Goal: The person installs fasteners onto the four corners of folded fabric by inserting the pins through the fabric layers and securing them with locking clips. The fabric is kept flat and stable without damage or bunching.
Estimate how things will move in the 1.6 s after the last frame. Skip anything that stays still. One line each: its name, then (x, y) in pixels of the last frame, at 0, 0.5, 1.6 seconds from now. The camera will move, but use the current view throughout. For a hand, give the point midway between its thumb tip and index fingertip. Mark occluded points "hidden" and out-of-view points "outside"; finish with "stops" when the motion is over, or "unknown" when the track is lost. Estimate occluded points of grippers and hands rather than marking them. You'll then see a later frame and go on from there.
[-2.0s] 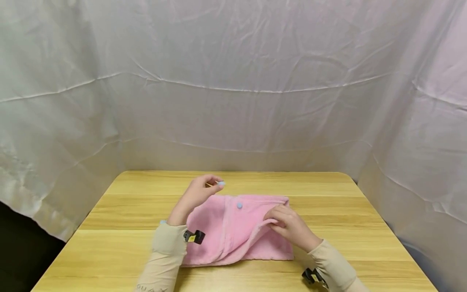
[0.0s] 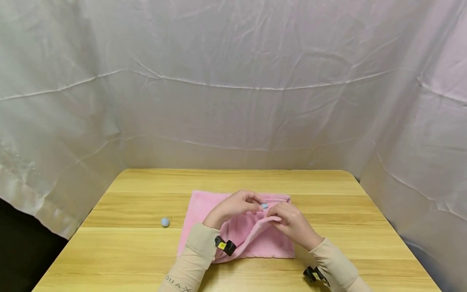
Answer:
left hand: (263, 207) (265, 212) (267, 219)

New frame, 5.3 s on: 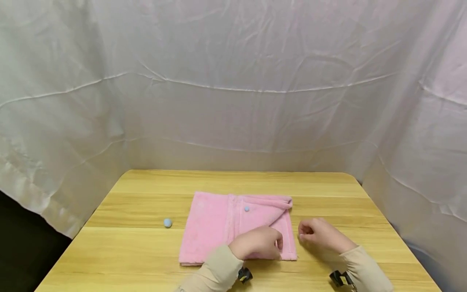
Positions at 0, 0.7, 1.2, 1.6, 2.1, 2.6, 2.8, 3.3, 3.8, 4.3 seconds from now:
small blue fastener pin: hidden (300, 232) (300, 225) (287, 230) (276, 231) (275, 230) (274, 229) hidden hidden hidden
left hand: (280, 255) (278, 252) (274, 236) (266, 223) (266, 222) (268, 223) (269, 224) (273, 228) (268, 227) (235, 218)
right hand: (302, 237) (301, 231) (299, 225) (288, 230) (277, 232) (277, 230) (278, 225) stops

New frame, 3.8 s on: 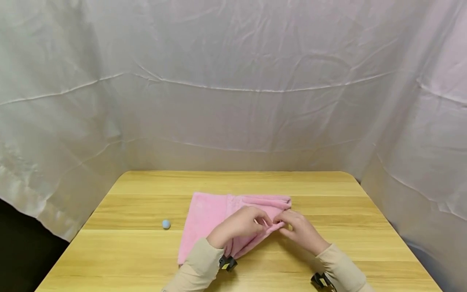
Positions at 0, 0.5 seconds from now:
left hand: (267, 227) (233, 218)

